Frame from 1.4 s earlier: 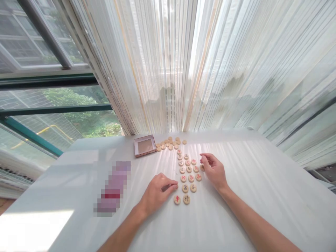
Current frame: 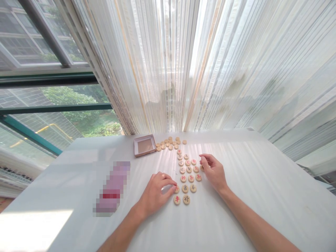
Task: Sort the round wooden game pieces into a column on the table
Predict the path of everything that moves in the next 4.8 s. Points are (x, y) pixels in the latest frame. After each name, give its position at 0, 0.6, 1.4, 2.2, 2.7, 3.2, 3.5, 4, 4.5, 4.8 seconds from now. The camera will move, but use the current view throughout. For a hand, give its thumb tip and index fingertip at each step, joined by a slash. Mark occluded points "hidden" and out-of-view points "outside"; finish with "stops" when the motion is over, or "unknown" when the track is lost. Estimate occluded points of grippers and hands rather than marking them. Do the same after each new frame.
round wooden game piece with red character: (185, 142) (185, 142) (185, 142) (185, 142) (179, 173) (177, 183) stops
left hand: (175, 187)/(178, 187) (176, 187)/(178, 187) (175, 187)/(178, 187) (170, 179)/(173, 182) (171, 180)/(173, 177) (176, 189)/(178, 183) stops
right hand: (201, 157)/(199, 157) (201, 157)/(199, 157) (199, 155)/(196, 153) (184, 143)/(184, 141) (183, 175)/(180, 173) (185, 188)/(177, 185) (185, 190)/(176, 185) (185, 188)/(177, 185) (184, 187)/(177, 184) (183, 186)/(179, 184)

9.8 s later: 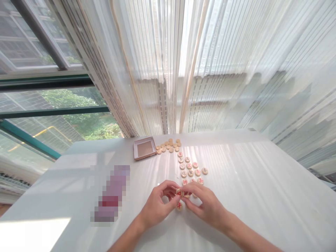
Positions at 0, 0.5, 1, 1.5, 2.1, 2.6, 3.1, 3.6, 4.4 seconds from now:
right hand: (184, 198)/(179, 193) (183, 201)/(179, 197) (185, 197)/(180, 191) (186, 195)/(181, 189) (188, 193)/(183, 191) (186, 194)/(185, 192) (189, 192)/(183, 190) (186, 196)/(181, 190) (183, 201)/(179, 195)

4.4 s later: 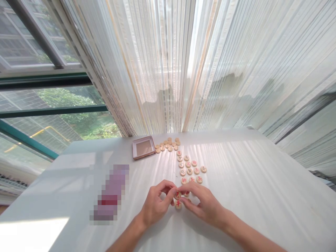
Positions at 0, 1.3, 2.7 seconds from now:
left hand: (177, 189)/(177, 192) (179, 197)/(182, 188) (177, 196)/(180, 188)
right hand: (182, 199)/(177, 193) (185, 193)/(181, 190) (186, 191)/(179, 188)

